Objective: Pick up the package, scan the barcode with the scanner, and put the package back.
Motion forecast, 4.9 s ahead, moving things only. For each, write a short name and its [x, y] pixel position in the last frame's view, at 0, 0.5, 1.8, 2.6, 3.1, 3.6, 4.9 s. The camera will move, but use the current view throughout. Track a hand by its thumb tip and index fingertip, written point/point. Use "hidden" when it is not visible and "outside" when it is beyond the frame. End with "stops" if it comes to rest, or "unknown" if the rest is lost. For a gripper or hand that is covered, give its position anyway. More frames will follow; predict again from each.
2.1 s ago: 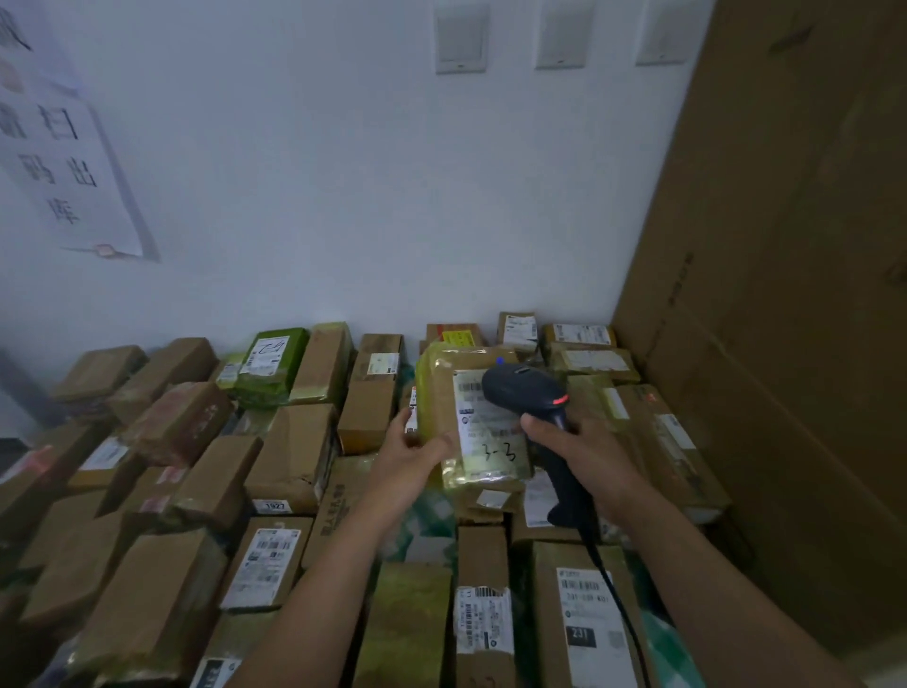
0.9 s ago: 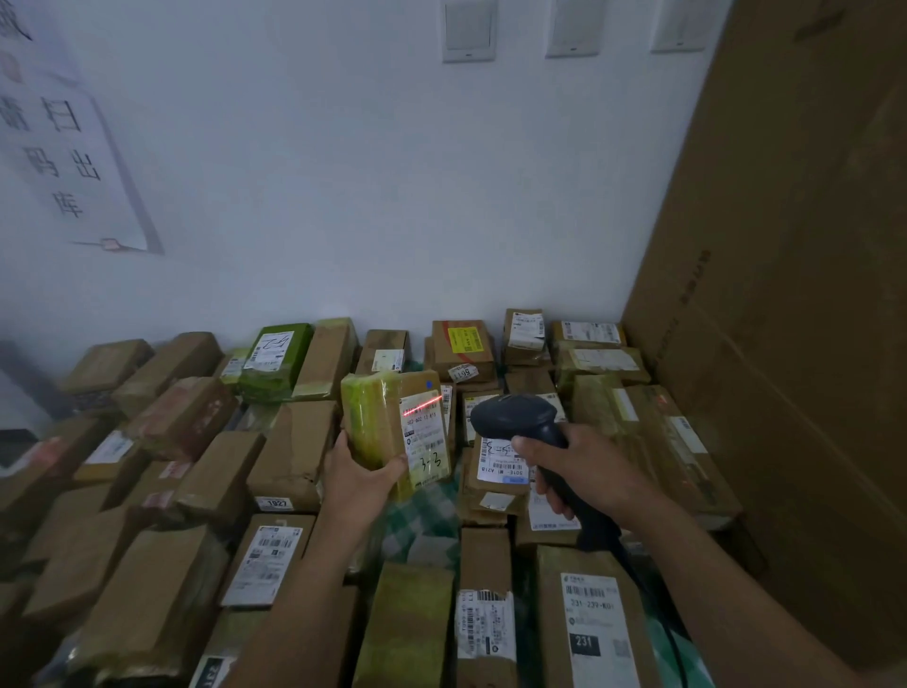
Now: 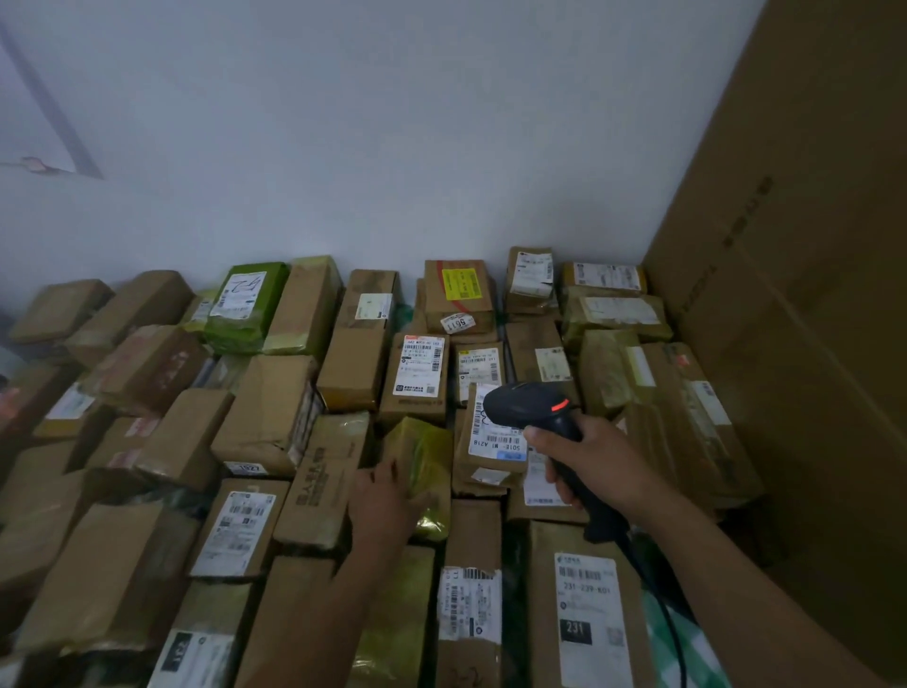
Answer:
black barcode scanner: [547, 423] [521, 428] [578, 437] [480, 547] [490, 548] [519, 529] [495, 511]
yellow-taped parcel marked 3-3: [418, 471] [415, 467] [417, 503] stops
small box with blue-and-white label: [493, 440] [493, 440] [437, 437] [394, 457] stops
yellow-taped parcel with 210 label: [397, 614] [397, 614] [397, 614] [384, 611] [373, 641] [400, 593] [296, 497]
left hand: [434, 493]/[392, 460] [437, 484]/[386, 442] [472, 468]/[424, 414] [434, 632]/[355, 572] [411, 647]/[345, 553] [379, 613]/[383, 535] [336, 513]/[254, 480]
right hand: [525, 430]/[541, 461] [502, 437]/[516, 454] [547, 441]/[562, 474] [452, 556]/[471, 584] [466, 555]/[464, 571] [500, 534]/[468, 520] [457, 518]/[483, 548]

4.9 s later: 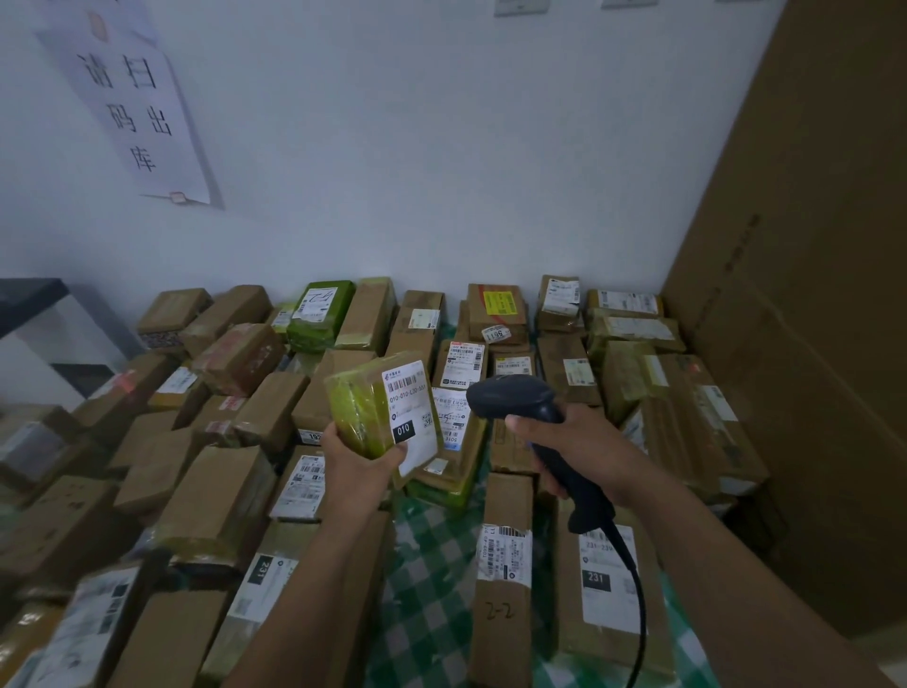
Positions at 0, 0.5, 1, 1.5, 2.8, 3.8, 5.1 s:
black barcode scanner: [536, 417] [519, 420] [512, 437] [544, 469] [544, 340] [541, 322] [572, 327]
yellow-taped parcel with 210 label: [385, 417] [383, 434] [398, 527] [431, 534] [456, 469] stops
brown box with red-cornered white label: [461, 365] [461, 365] [461, 365] [461, 365] [461, 365] [467, 331] [460, 308]
left hand: [406, 446]/[343, 421] [401, 464]/[338, 434] [421, 549]/[366, 505] [460, 551]/[397, 513] [463, 372]/[448, 357] [495, 357]/[439, 326] [446, 319]/[441, 282]
right hand: [508, 420]/[526, 445] [493, 423]/[511, 448] [484, 440]/[504, 476] [520, 475]/[533, 497] [522, 342]/[537, 372] [527, 313]/[523, 331] [560, 340]/[565, 329]

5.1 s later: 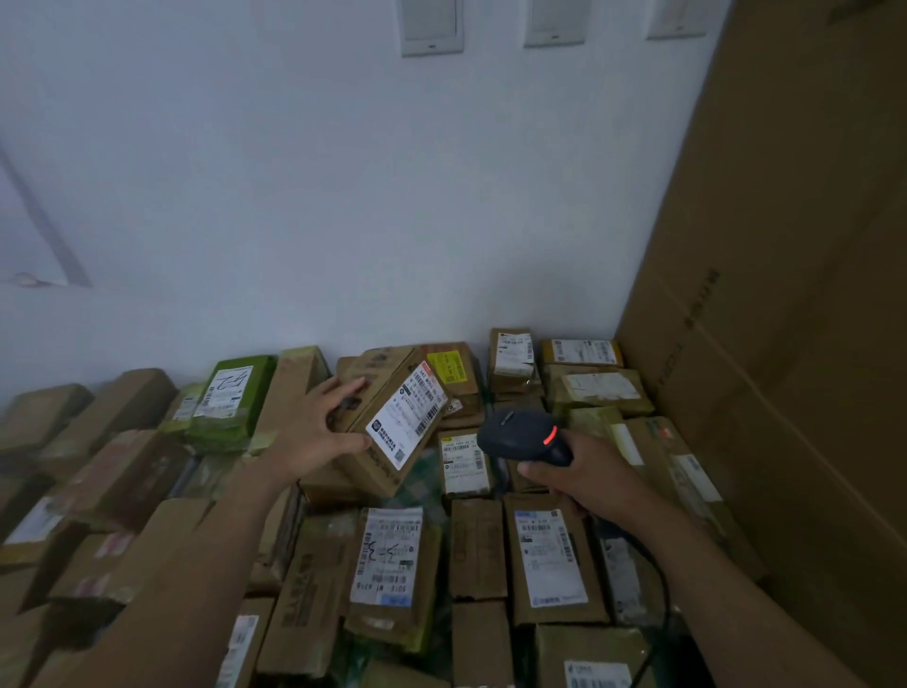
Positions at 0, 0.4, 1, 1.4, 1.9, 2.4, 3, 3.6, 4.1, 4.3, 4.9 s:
black barcode scanner: [533, 445] [520, 445] [530, 425] [483, 410] [449, 428] [445, 436] [495, 427] [547, 391] [533, 356] [528, 349] [583, 380]
brown box with red-cornered white label: [393, 417] [383, 422] [394, 414] [424, 420] [408, 443] [408, 452] [420, 462] stops
box with yellow label and red stripe: [451, 374] [451, 374] [451, 374] [451, 374] [451, 374] [451, 374] [451, 374] [443, 371] [445, 354] [467, 346] [470, 362]
left hand: [375, 444]/[367, 380] [361, 451]/[359, 382] [380, 433]/[357, 391] [410, 433]/[391, 421] [406, 464]/[376, 428] [410, 462]/[358, 418] [431, 484]/[406, 441] [485, 388]/[433, 363] [483, 373]/[426, 345] [500, 377]/[429, 336] [440, 387]/[426, 336]
right hand: [520, 463]/[524, 449] [504, 466]/[516, 458] [511, 439]/[518, 446] [462, 406]/[460, 416] [432, 426]/[430, 446] [431, 439]/[430, 453] [475, 425]/[476, 445] [530, 392]/[538, 417] [515, 350]/[515, 368] [519, 341]/[507, 358] [557, 388]/[565, 404]

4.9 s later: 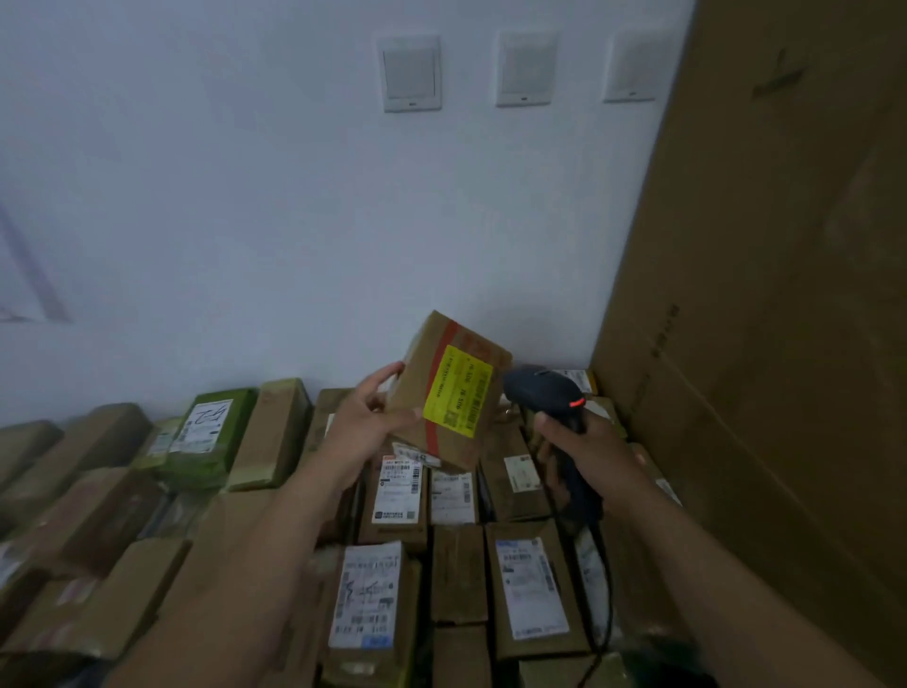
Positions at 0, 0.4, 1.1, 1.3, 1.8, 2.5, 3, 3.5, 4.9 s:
black barcode scanner: [556, 409] [540, 437] [544, 451] [550, 434] [574, 396] [519, 405] [499, 408] [501, 409] [497, 387]
box with yellow label and red stripe: [449, 393] [399, 409] [393, 413] [407, 408] [476, 447] [499, 476] stops
flat square brown box with white label: [388, 401] [388, 401] [388, 401] [388, 401] [388, 401] [430, 408] [433, 415] [435, 409] [416, 369]
left hand: [420, 418]/[407, 368] [370, 419]/[365, 364] [367, 421]/[360, 366] [379, 418]/[373, 371] [451, 444]/[435, 437] [437, 433]/[431, 425] [415, 438]/[398, 441] [415, 426]/[396, 416] [403, 401]/[379, 381]
right hand: [532, 417]/[539, 432] [526, 461]/[540, 450] [529, 476]/[542, 468] [536, 455]/[544, 448] [556, 394]/[559, 419] [502, 401]/[506, 423] [485, 404]/[488, 425] [490, 402]/[490, 426] [483, 389]/[488, 409]

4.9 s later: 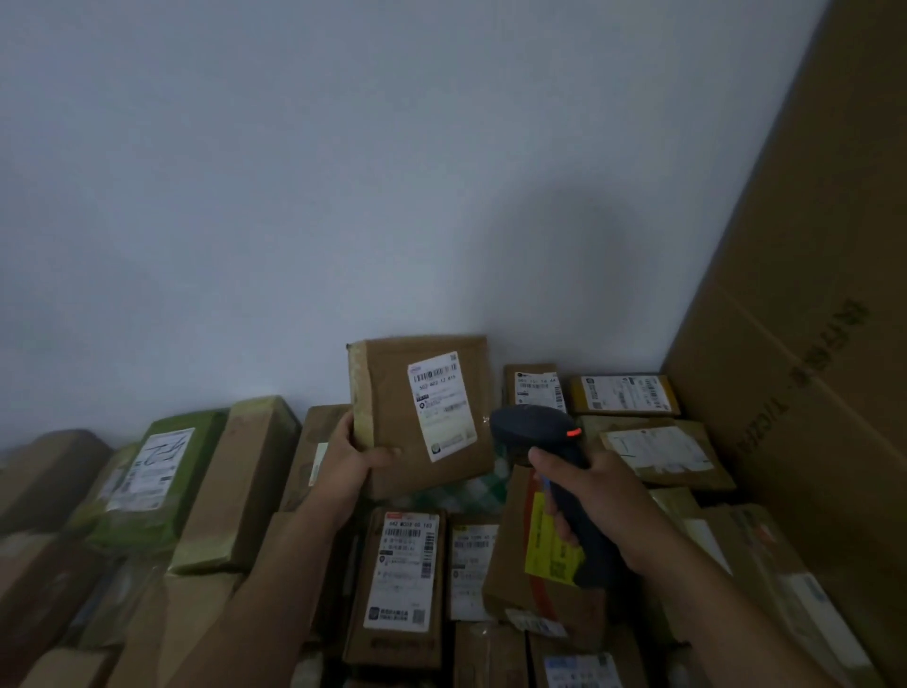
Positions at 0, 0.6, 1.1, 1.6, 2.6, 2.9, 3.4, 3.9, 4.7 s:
black barcode scanner: [550, 448] [560, 440] [555, 437] [575, 430] [627, 458] [686, 504] [664, 493] [611, 439] [598, 651]
box with yellow label and red stripe: [547, 553] [547, 553] [547, 553] [547, 553] [547, 553] [558, 539] [507, 486] [464, 437] [463, 429]
flat square brown box with white label: [422, 413] [400, 412] [408, 417] [442, 432] [453, 446] [421, 452] stops
left hand: [407, 451]/[376, 410] [384, 457]/[351, 406] [387, 457]/[363, 411] [406, 432]/[391, 431] [455, 469]/[444, 444] [614, 586]/[535, 508] [565, 532]/[477, 461] [510, 453]/[446, 415] [357, 588]/[336, 567]
right hand: [528, 453]/[536, 481] [532, 445]/[558, 493] [526, 442]/[548, 480] [551, 423]/[551, 455] [596, 457]/[611, 497] [651, 500]/[664, 546] [634, 489]/[648, 540] [585, 438]/[592, 468] [557, 675]/outside

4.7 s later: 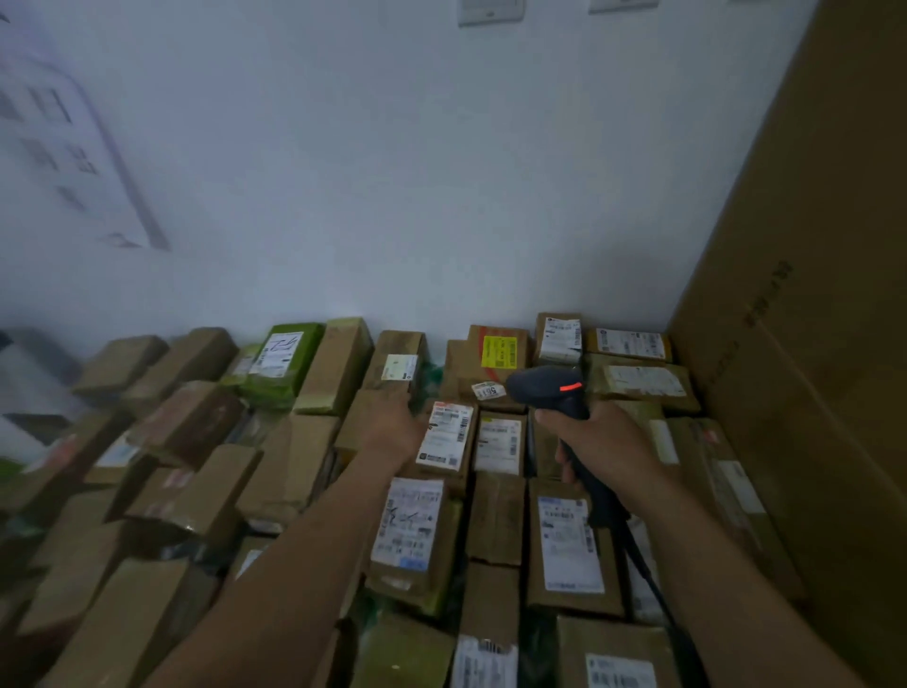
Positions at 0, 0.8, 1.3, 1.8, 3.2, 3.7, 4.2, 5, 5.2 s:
black barcode scanner: [558, 403] [385, 341] [438, 340] [446, 328] [349, 416] [401, 377] [499, 313] [463, 336] [466, 341]
long brown box with small pale label: [397, 362] [397, 362] [395, 360] [397, 325] [327, 365] [344, 352] [450, 346] [482, 320] [482, 320]
left hand: [423, 409]/[409, 403] [343, 380]/[338, 374] [417, 379]/[366, 358] [416, 352]/[362, 323] [278, 363]/[280, 345] [312, 345]/[310, 341] [436, 351]/[431, 341] [414, 377]/[377, 355] [419, 381]/[379, 351]
right hand: [536, 414]/[552, 448] [372, 348]/[382, 364] [426, 347]/[434, 358] [429, 331]/[433, 343] [327, 430]/[346, 449] [382, 385]/[394, 405] [482, 311]/[484, 329] [449, 336]/[453, 349] [452, 343]/[456, 354]

